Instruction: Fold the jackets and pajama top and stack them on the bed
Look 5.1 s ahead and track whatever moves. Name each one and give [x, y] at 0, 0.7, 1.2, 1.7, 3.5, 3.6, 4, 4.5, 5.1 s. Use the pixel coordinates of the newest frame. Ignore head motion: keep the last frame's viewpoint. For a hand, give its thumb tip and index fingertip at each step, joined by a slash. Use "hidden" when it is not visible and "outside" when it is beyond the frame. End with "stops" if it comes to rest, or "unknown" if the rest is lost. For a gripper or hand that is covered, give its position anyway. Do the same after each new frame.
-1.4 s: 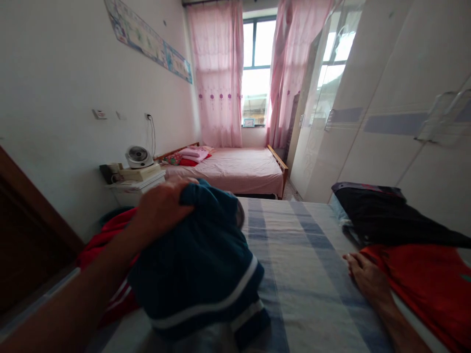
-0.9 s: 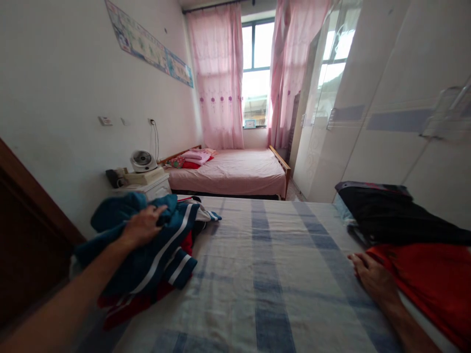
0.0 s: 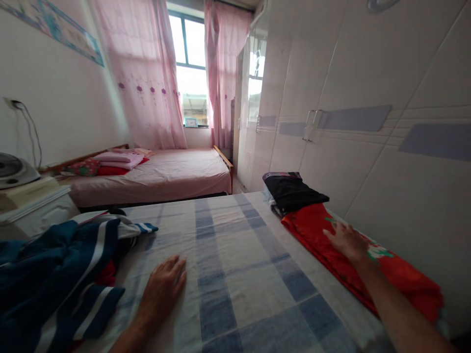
orange top with green print: [361, 260] [292, 276] [213, 295] [211, 280] outside outside [8, 258] stops
black jacket with gray and red pattern: [294, 191] [294, 191] [294, 191] [294, 191] [294, 191] [294, 191] [294, 191] [294, 191] [278, 198]
left hand: [183, 271]/[186, 261] [183, 271]/[187, 260] [139, 252]/[147, 244] [178, 219]/[178, 226] [36, 253]/[39, 254] [61, 243]/[63, 231] [197, 266]/[202, 254] stops

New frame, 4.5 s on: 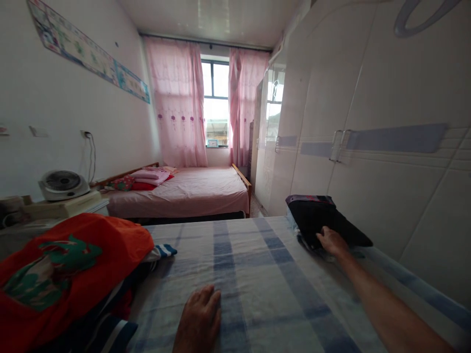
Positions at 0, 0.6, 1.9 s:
black jacket with gray and red pattern: [325, 220] [321, 240] outside
left hand: [213, 310]/[221, 295] [214, 310]/[222, 294] [191, 275]/[192, 291]
right hand: [317, 232]/[320, 232] [305, 202]/[307, 207] [302, 268]/[301, 274]

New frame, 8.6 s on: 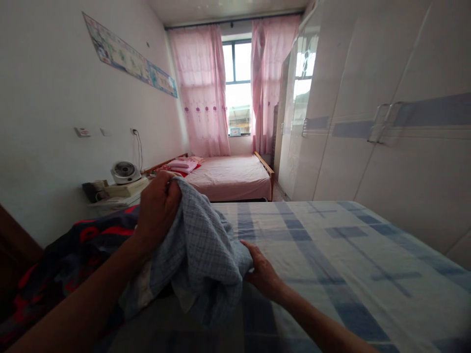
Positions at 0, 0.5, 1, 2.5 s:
light blue plaid pajama top: [199, 255] [319, 235] [285, 263] [261, 256]
left hand: [177, 180]/[183, 187] [237, 172]/[241, 187] [220, 233]/[223, 243] [194, 259]/[197, 247]
right hand: [247, 285]/[243, 244] [420, 184]/[409, 176] unknown

